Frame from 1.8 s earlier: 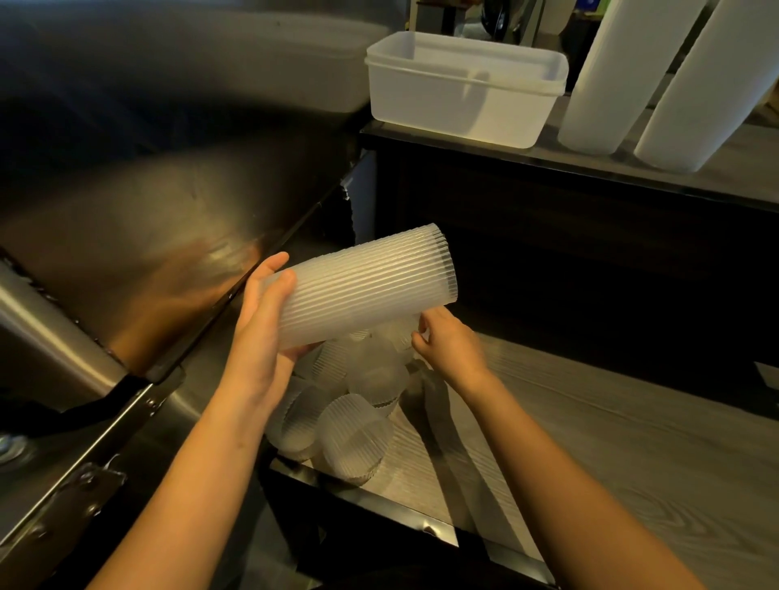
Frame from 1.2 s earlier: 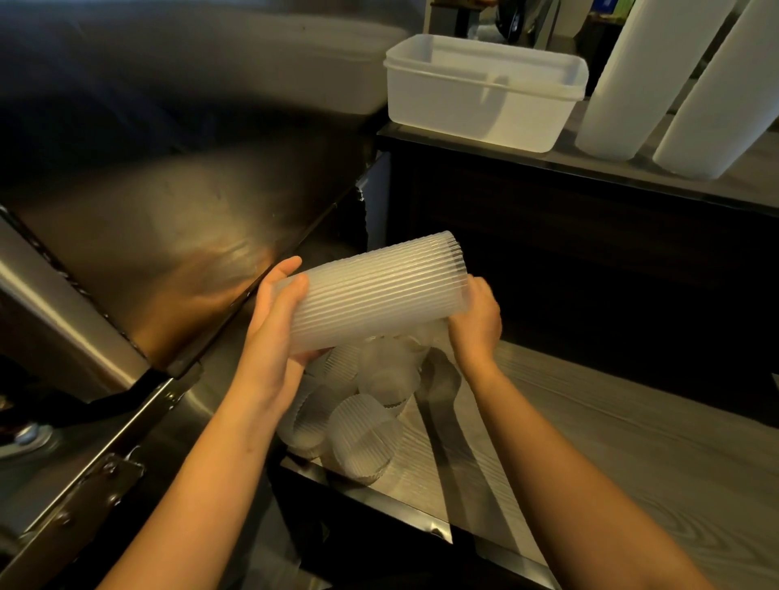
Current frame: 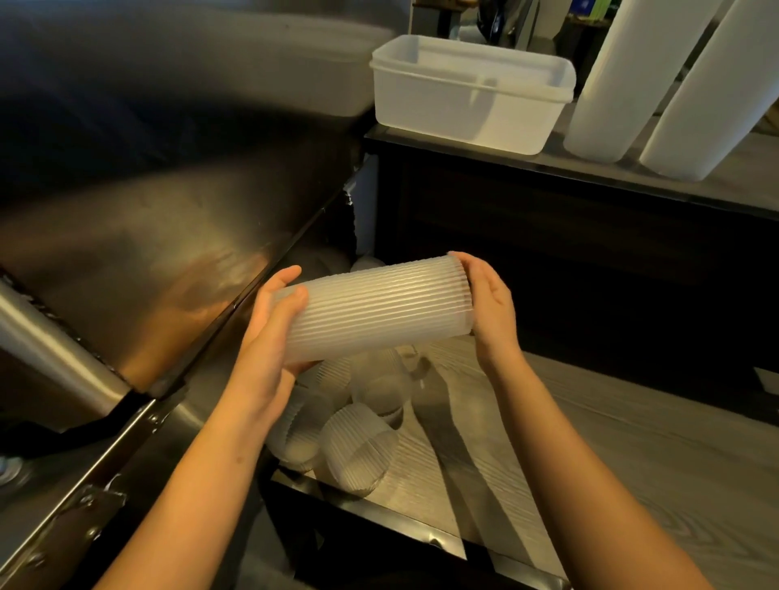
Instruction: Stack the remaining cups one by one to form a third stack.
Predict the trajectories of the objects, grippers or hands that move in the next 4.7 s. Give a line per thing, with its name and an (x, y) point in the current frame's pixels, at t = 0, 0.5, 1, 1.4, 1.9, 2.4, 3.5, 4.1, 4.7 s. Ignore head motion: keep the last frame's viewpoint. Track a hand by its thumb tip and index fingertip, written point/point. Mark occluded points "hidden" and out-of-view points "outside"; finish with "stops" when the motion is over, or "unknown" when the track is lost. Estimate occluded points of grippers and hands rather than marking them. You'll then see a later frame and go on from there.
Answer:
stack of ribbed translucent cups: (377, 309) (373, 316) (372, 321) (370, 326) (375, 332) (379, 331) (376, 318) (381, 317) (384, 322)
ribbed translucent cup: hidden (408, 270) (410, 277) (483, 272) (486, 327) (469, 325) hidden hidden hidden
ribbed translucent cup: hidden hidden hidden hidden hidden hidden (449, 284) (500, 289) hidden
left hand: (308, 289)/(307, 265) (301, 297)/(303, 271) (305, 302)/(299, 277) (303, 308)/(297, 280) (296, 316)/(299, 283) (305, 310)/(300, 284) (299, 302)/(301, 274) (303, 302)/(300, 275) (299, 311)/(298, 279)

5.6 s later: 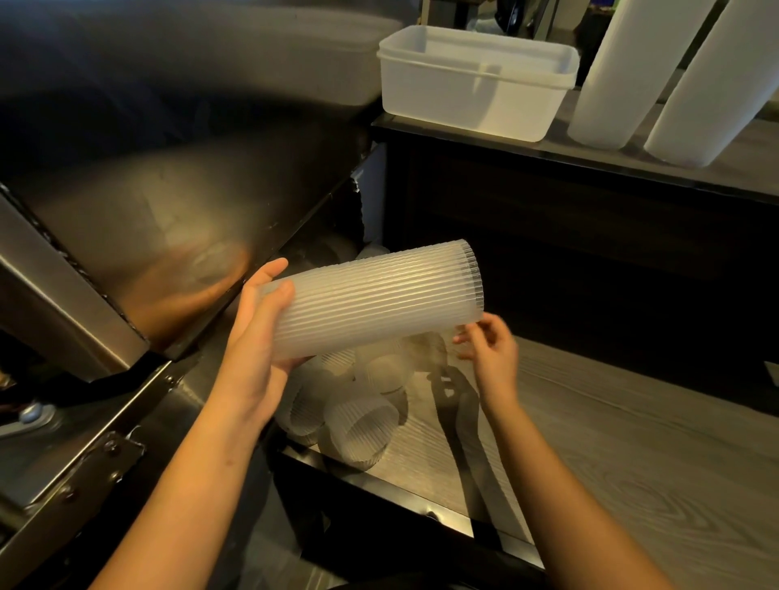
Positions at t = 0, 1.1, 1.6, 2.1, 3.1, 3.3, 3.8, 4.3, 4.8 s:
stack of ribbed translucent cups: (376, 299) (372, 305) (366, 311) (373, 318) (382, 318) (380, 317) (379, 316) (388, 323) (387, 322)
ribbed translucent cup: (383, 365) (383, 365) (383, 365) (383, 365) (383, 365) (383, 365) (535, 309) (491, 314) hidden
left hand: (291, 288)/(290, 258) (280, 295)/(279, 264) (268, 298)/(269, 268) (276, 299)/(277, 270) (290, 293)/(286, 264) (291, 293)/(287, 264) (291, 291)/(286, 262) (293, 302)/(294, 266) (290, 297)/(288, 269)
right hand: (468, 326)/(462, 320) (410, 368)/(414, 328) (431, 327)/(420, 321) (486, 295)/(474, 282) (412, 351)/(416, 359) (399, 371)/(404, 359) (511, 315)/(505, 314) (463, 320)/(454, 326) (400, 412)/(394, 370)

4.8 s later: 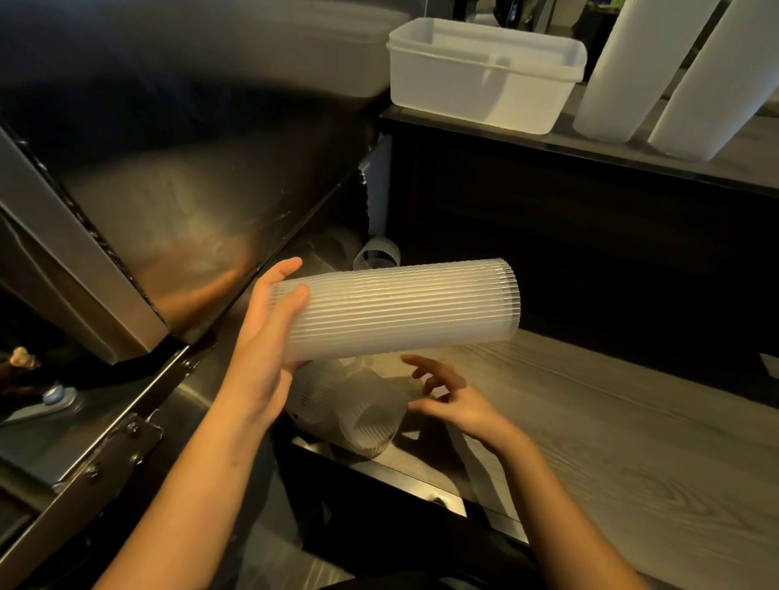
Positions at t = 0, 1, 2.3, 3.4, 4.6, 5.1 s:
ribbed translucent cup: (370, 410) (576, 303) hidden hidden hidden hidden
ribbed translucent cup: hidden (376, 409) (376, 409) (543, 300) hidden hidden
left hand: (305, 284)/(302, 256) (308, 287)/(311, 254) (302, 295)/(302, 259) (297, 309)/(299, 276) unknown
right hand: (408, 400)/(402, 359) (518, 296)/(503, 263) (434, 368)/(423, 364) (499, 300)/(490, 294) unknown

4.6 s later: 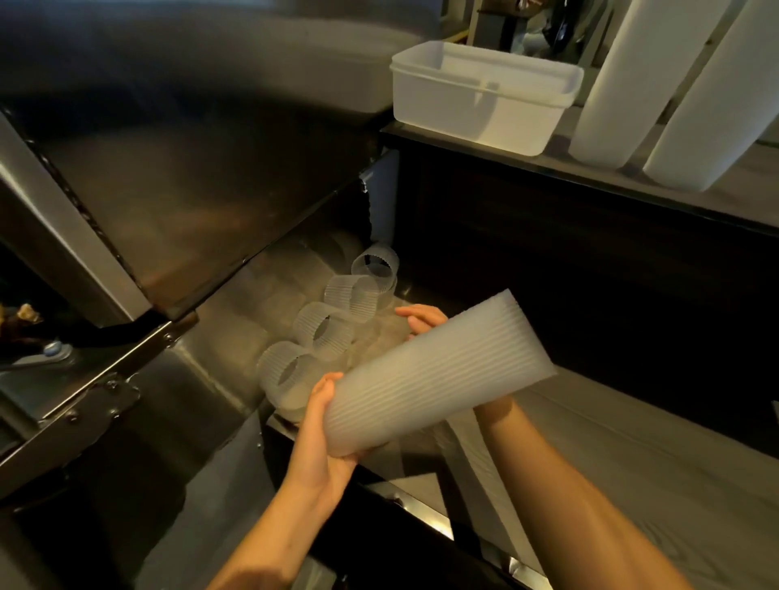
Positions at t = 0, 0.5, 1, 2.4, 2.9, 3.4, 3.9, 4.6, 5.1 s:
stack of ribbed translucent cups: hidden hidden (407, 359) hidden hidden (383, 355) (374, 363) (374, 349) (324, 307)
ribbed translucent cup: (351, 297) (351, 297) (438, 247) hidden hidden hidden hidden hidden hidden
ribbed translucent cup: (323, 330) (323, 330) (323, 330) (323, 330) (323, 330) (363, 302) (472, 231) (446, 266) hidden

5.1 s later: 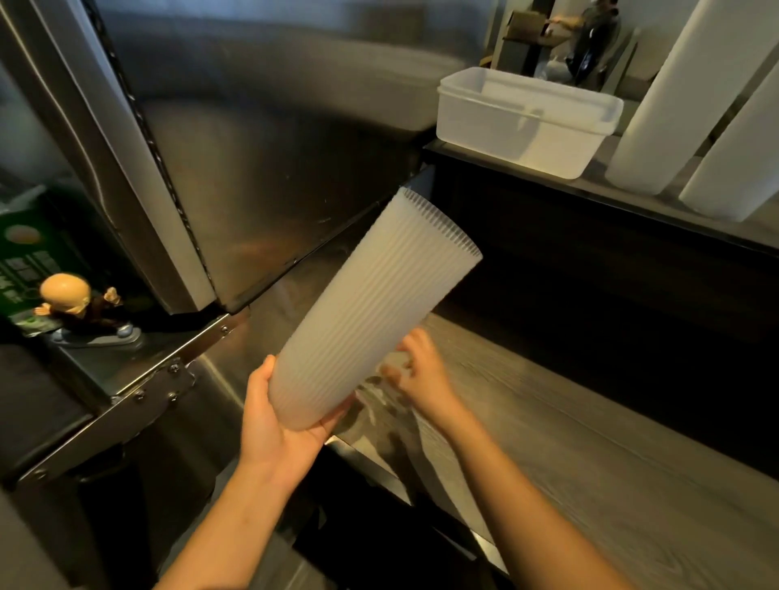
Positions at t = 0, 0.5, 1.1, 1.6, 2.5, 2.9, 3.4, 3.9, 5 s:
stack of ribbed translucent cups: (369, 310) (349, 297) (344, 308) (346, 315) (352, 306) stops
ribbed translucent cup: hidden hidden (476, 189) (431, 213) (416, 226) hidden hidden hidden hidden
left hand: (282, 349)/(311, 345) (265, 339)/(289, 334) (261, 347)/(279, 343) (260, 351)/(279, 345) (265, 346)/(288, 340) stops
right hand: (383, 365)/(378, 328) (374, 333)/(365, 320) (455, 193)/(444, 203) (423, 215)/(418, 230) (418, 219)/(403, 227) (400, 302)/(389, 301) (397, 314)/(385, 315) (406, 315)/(405, 312) (429, 345)/(440, 330)

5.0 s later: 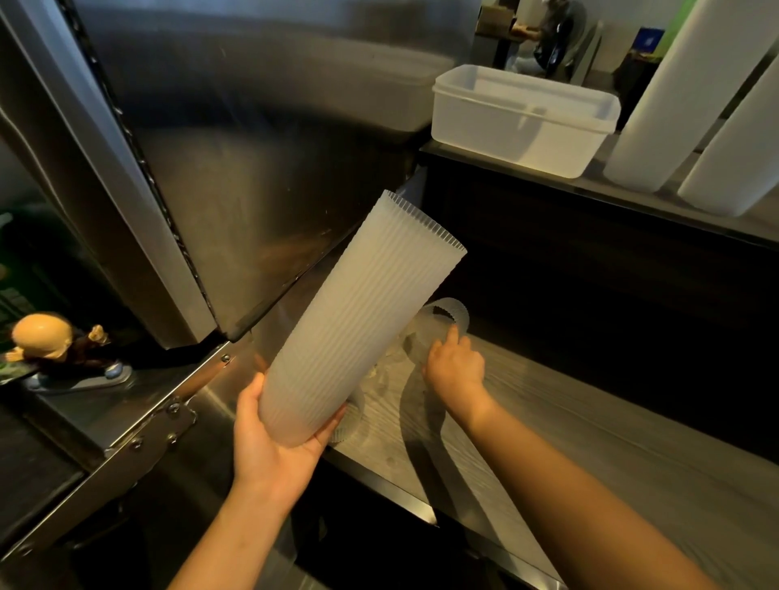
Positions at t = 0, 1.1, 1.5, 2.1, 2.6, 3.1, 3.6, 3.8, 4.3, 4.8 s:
ribbed translucent cup: (439, 326) (450, 210) hidden hidden hidden hidden hidden hidden hidden hidden
ribbed translucent cup: hidden (430, 348) (430, 348) (486, 249) (455, 226) hidden hidden hidden hidden hidden
ribbed translucent cup: hidden hidden (375, 376) (375, 376) (375, 376) (375, 376) (392, 365) (399, 358) (466, 279) (463, 191)
right hand: (434, 353)/(443, 336) (496, 242)/(474, 247) (462, 283)/(460, 257) (498, 277)/(494, 268) (493, 256)/(464, 263) (400, 348)/(385, 316) (397, 374)/(405, 349) (383, 380)/(397, 363) (456, 305)/(456, 298) (508, 236)/(483, 242)

